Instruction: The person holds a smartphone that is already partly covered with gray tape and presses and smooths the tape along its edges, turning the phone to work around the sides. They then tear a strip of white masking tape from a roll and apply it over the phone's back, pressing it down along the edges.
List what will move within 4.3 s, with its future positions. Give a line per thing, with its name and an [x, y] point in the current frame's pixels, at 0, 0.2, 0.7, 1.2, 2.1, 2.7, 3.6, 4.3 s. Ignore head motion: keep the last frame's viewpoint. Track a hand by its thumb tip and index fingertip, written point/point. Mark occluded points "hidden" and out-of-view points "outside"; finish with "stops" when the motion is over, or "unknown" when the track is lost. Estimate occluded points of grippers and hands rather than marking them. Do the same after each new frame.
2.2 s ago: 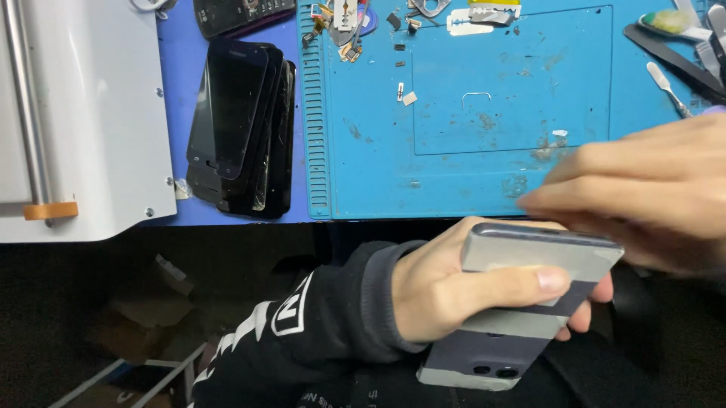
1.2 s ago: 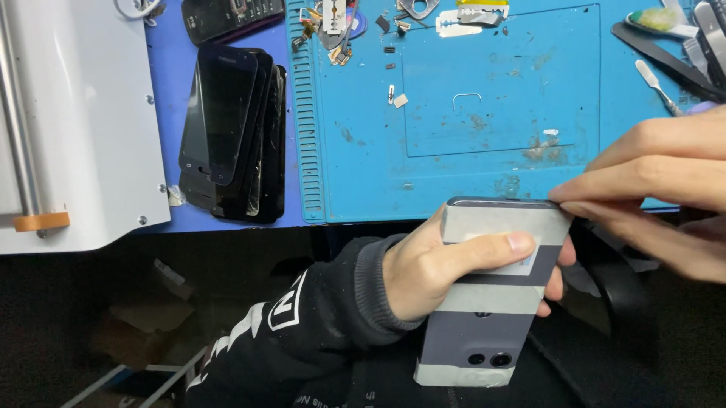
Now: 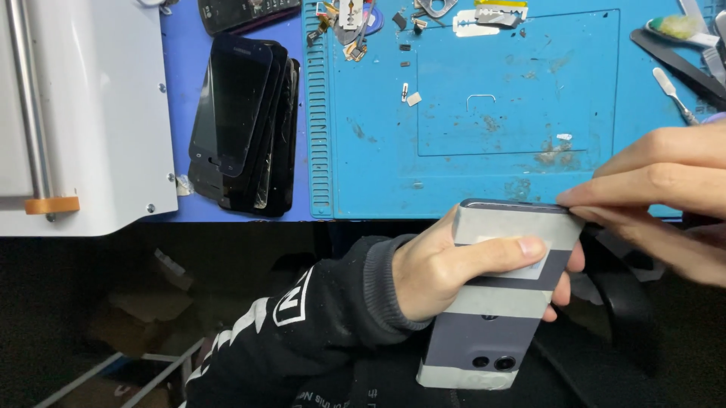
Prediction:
left hand: [530, 240]/[571, 242] [529, 243]/[560, 253] [523, 245]/[556, 260] [527, 243]/[558, 252] [536, 245]/[564, 260] [527, 243]/[558, 260] [530, 244]/[562, 251] [525, 235]/[550, 260]
right hand: [581, 217]/[563, 198] [578, 217]/[560, 197] [574, 219]/[552, 199] [582, 225]/[565, 203] [576, 228]/[553, 199] [568, 219]/[550, 199] [579, 224]/[560, 203] [528, 206]/[508, 181]

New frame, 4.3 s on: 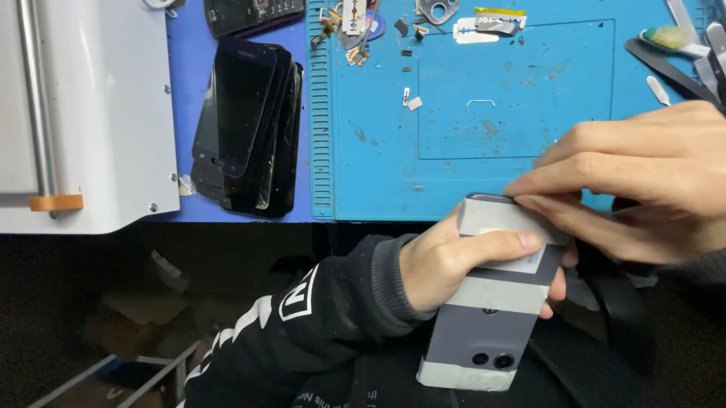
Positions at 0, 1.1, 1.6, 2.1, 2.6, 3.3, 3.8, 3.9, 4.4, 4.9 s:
left hand: [530, 236]/[554, 261] [532, 235]/[562, 241] [530, 237]/[552, 262] [534, 243]/[552, 263] [548, 246]/[563, 270] [553, 245]/[569, 272] [552, 249]/[563, 281] [552, 251]/[562, 283] [545, 248]/[564, 268] [551, 245]/[566, 270]
right hand: [533, 207]/[514, 182] [535, 212]/[521, 182] [529, 213]/[517, 184] [519, 211]/[502, 188] [532, 207]/[513, 182] [559, 218]/[537, 194] [533, 214]/[513, 187] [504, 207]/[490, 181] [511, 204]/[490, 180] [525, 209]/[503, 186]

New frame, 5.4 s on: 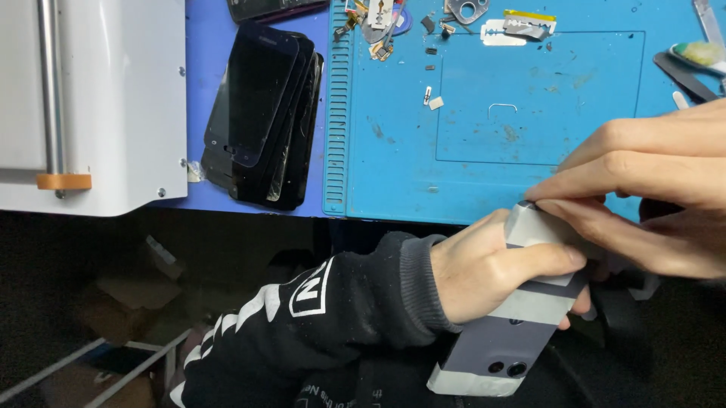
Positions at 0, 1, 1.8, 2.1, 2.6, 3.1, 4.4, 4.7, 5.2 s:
left hand: [577, 254]/[579, 293] [587, 258]/[587, 297] [573, 254]/[583, 284] [573, 260]/[588, 285] [569, 259]/[593, 274] [568, 257]/[576, 288] [559, 245]/[579, 268] [556, 251]/[588, 251] [555, 260]/[566, 276]
right hand: [557, 208]/[534, 188] [547, 212]/[524, 188] [568, 217]/[547, 192] [541, 212]/[524, 190] [544, 209]/[529, 189] [553, 205]/[533, 186] [634, 130]/[625, 86] [554, 174]/[546, 153] [564, 214]/[557, 212]

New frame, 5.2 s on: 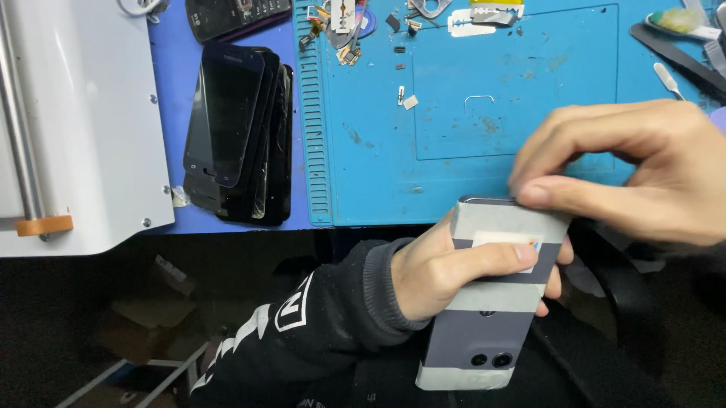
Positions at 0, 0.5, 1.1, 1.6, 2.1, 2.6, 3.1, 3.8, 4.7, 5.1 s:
dark gray smartphone with tape strips: [492, 295] [489, 296] [487, 292] [528, 229] [417, 92] [394, 100] [379, 100] [391, 106] stops
left hand: [526, 250]/[542, 264] [521, 256]/[541, 259] [513, 248]/[549, 252] [426, 187]/[520, 186] [423, 86]/[436, 68] [431, 102]/[406, 66] [402, 93]/[377, 68] [429, 111]/[399, 84] [436, 116]/[405, 92] [439, 117]/[404, 85]
right hand: [538, 199]/[531, 198] [549, 206]/[551, 200] [566, 195]/[558, 190] [584, 138]/[573, 143] [493, 226]/[517, 186] [519, 168]/[530, 159] [512, 146]/[521, 133] [496, 152]/[513, 140] [502, 146]/[522, 141] [505, 144]/[525, 139]

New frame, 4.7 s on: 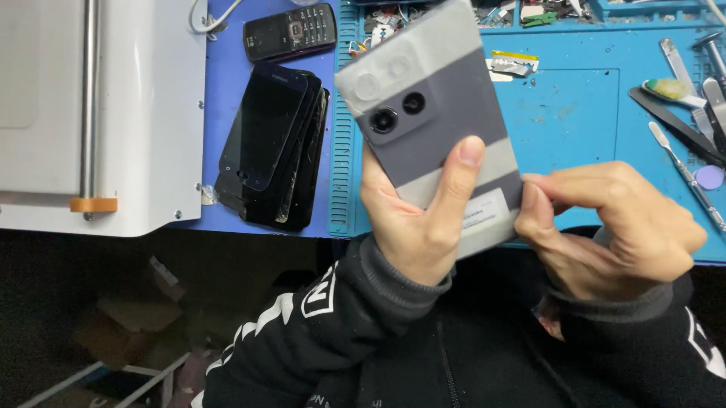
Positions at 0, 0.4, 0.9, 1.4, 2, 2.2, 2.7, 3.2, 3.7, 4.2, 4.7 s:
dark gray smartphone with tape strips: [438, 136] [439, 135] [438, 136] [453, 153] [462, 159] [472, 164] [488, 171] stops
left hand: [473, 147]/[446, 123] [478, 148]/[447, 117] [477, 150]/[450, 121] [483, 158]/[466, 123] [494, 171]/[468, 133] [503, 179]/[477, 140] [515, 188]/[483, 142] [522, 189]/[495, 147] [517, 194]/[493, 150] [521, 195]/[501, 150] [487, 169]/[508, 144]
right hand: [524, 180]/[543, 178] [527, 178]/[546, 176] [523, 177]/[545, 175] [533, 164]/[532, 142] [531, 150]/[544, 152] [537, 143]/[553, 147] [553, 139]/[571, 155] [566, 145]/[584, 161] [561, 146]/[580, 148] [572, 135]/[586, 150] [624, 111]/[616, 121]

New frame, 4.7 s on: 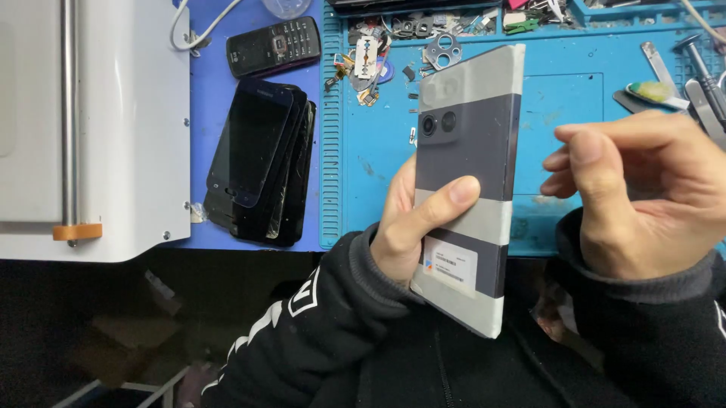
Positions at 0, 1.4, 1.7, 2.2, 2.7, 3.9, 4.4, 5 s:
dark gray smartphone with tape strips: [467, 190] [516, 178] [527, 186] [543, 184] [443, 154] [421, 165] [409, 166] [447, 192]
left hand: [464, 186]/[486, 159] [524, 254]/[505, 133] [546, 282]/[507, 127] [557, 305]/[509, 151] [373, 169]/[362, 149] [448, 191]/[427, 141] [461, 191]/[418, 138] [499, 222]/[432, 147]
right hand: [592, 127]/[587, 135] [550, 165]/[530, 148] [549, 162]/[517, 144] [560, 173]/[534, 160] [546, 221]/[541, 168] [472, 284]/[495, 261] [516, 226]/[525, 205] [517, 156]/[514, 194]

